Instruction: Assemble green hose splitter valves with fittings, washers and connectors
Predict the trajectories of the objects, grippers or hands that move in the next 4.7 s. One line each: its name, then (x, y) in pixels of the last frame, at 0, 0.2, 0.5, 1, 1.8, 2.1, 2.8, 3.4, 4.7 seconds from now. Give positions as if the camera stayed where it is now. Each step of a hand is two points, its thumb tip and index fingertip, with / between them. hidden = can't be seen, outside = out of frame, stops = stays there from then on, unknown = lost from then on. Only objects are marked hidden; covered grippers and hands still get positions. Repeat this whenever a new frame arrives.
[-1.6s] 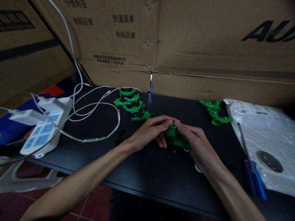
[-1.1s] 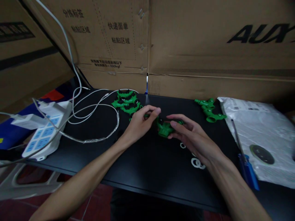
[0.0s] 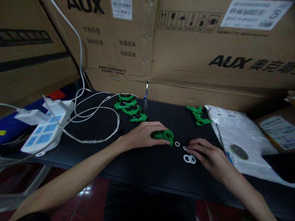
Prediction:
green Y-shaped hose splitter: (164, 136) (164, 136) (161, 137) (162, 134) (163, 129) (165, 132) (166, 133) (163, 132) (162, 134)
large white washer: (186, 148) (183, 135) (166, 134) (166, 133) (163, 131) (164, 132) (165, 134) (166, 129) (164, 132)
left hand: (171, 145)/(172, 136) (169, 146)/(172, 137) (168, 146)/(169, 139) (166, 141)/(167, 133) (163, 133)/(167, 128) (164, 137)/(168, 129) (164, 141)/(172, 131) (167, 138)/(167, 129) (165, 141)/(166, 133)
right hand: (191, 150)/(187, 151) (188, 139)/(183, 137) (173, 143)/(165, 139) (176, 133)/(171, 130) (164, 132)/(162, 124) (162, 136)/(162, 127) (165, 135)/(165, 128) (193, 133)/(191, 122) unknown

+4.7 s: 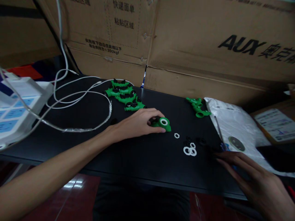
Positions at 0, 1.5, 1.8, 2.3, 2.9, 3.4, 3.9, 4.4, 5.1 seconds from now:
green Y-shaped hose splitter: (161, 124) (156, 120) (157, 120) (157, 120) (155, 119) (156, 119) (157, 120) stops
left hand: (165, 131)/(166, 123) (157, 125)/(165, 119) (158, 127)/(165, 120) (158, 125)/(166, 118) (157, 124)/(165, 118) (158, 125)/(165, 118) (158, 125)/(165, 119) (161, 128)/(166, 120) (161, 127)/(165, 120)

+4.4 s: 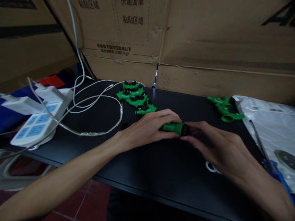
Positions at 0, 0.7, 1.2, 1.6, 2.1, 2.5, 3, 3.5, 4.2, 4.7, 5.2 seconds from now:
green Y-shaped hose splitter: (172, 128) (173, 129) (173, 127) (168, 125) (174, 126) (171, 126) (172, 123) (177, 119) (176, 117) (177, 117) (178, 115)
small white washer: (198, 145) (198, 145) (198, 145) (198, 145) (199, 139) (187, 127) (179, 124) (180, 121) (177, 123) (177, 123) (181, 118)
black threaded connector: (185, 130) (186, 130) (186, 129) (180, 125) (176, 122) (178, 127) (176, 125) (177, 121) (174, 124) (174, 124) (177, 119)
left hand: (177, 137)/(183, 127) (177, 136)/(183, 127) (177, 135)/(183, 126) (177, 134)/(180, 123) (177, 135)/(177, 122) (177, 137)/(178, 124) (174, 130)/(178, 121) (175, 127)/(181, 118) (170, 125)/(175, 120) (170, 124)/(175, 119) (170, 125)/(180, 114)
right hand: (185, 139)/(185, 131) (187, 140)/(184, 130) (185, 140)/(186, 125) (195, 138)/(194, 133) (195, 137)/(199, 140) (180, 125)/(183, 125) (182, 123)/(181, 122) (180, 123)/(180, 119) (176, 127)/(177, 123) (175, 127)/(174, 122) (181, 121)/(178, 114)

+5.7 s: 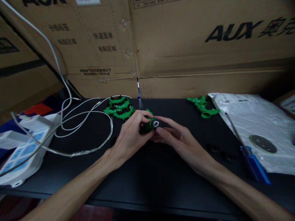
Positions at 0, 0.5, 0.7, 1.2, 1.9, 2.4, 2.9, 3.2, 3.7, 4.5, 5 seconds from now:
green Y-shaped hose splitter: (150, 122) (153, 120) (153, 120) (152, 120) (153, 120) (157, 121) (157, 124) (156, 124) (157, 125) (154, 127) (154, 130)
small white washer: (156, 123) (160, 126) (161, 126) (161, 127) (158, 124) (161, 126) (161, 126) (161, 126) (161, 127) (161, 127) (162, 130)
black threaded connector: (155, 123) (159, 126) (160, 126) (160, 128) (158, 124) (160, 126) (160, 127) (160, 127) (160, 128) (160, 127) (161, 131)
left hand: (152, 128)/(148, 125) (155, 130)/(161, 119) (157, 132)/(162, 121) (157, 132)/(161, 122) (155, 130)/(157, 121) (156, 133)/(159, 124) (157, 133)/(155, 127) (158, 133)/(155, 128) (159, 134)/(156, 129) (158, 135)/(164, 123) (162, 138)/(167, 126)
right hand: (157, 131)/(153, 119) (160, 127)/(157, 121) (159, 129)/(157, 123) (159, 129)/(156, 123) (160, 129)/(158, 117) (160, 129)/(157, 120) (159, 129)/(155, 121) (159, 128)/(154, 120) (160, 129)/(155, 123) (163, 129)/(166, 130) (161, 130)/(168, 130)

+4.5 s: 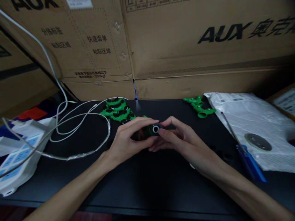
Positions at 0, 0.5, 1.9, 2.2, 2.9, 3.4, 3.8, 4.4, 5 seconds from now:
green Y-shaped hose splitter: (149, 129) (149, 131) (155, 133) (157, 137) (145, 132) (140, 129) (140, 133) (133, 123) (132, 125)
green Y-shaped hose splitter: (204, 111) (204, 111) (204, 111) (204, 111) (206, 109) (194, 114) (149, 172) (151, 170) (153, 173)
left hand: (154, 137)/(159, 124) (157, 140)/(162, 127) (147, 121)/(148, 127) (146, 124)/(150, 121) (135, 147)/(151, 139) (130, 128)/(141, 124) (138, 129)/(146, 123) (126, 132)/(142, 131) (112, 150)/(111, 141)
right hand: (157, 131)/(161, 131) (155, 132)/(163, 131) (159, 122)/(161, 137) (162, 124)/(164, 129) (199, 109)/(199, 106) (192, 118)/(192, 113) (163, 173)/(148, 166) (159, 180)/(151, 162) (161, 185)/(154, 163)

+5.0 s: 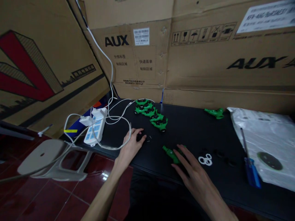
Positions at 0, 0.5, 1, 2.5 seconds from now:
small black valve knob: (140, 136) (152, 142) (171, 153) hidden
left hand: (144, 136)/(144, 130) (155, 134)/(155, 130) (172, 155)/(168, 155) (167, 161)/(166, 146)
right hand: (176, 164)/(173, 151) (194, 176)/(188, 164) (177, 164)/(177, 151) (182, 156)/(180, 149)

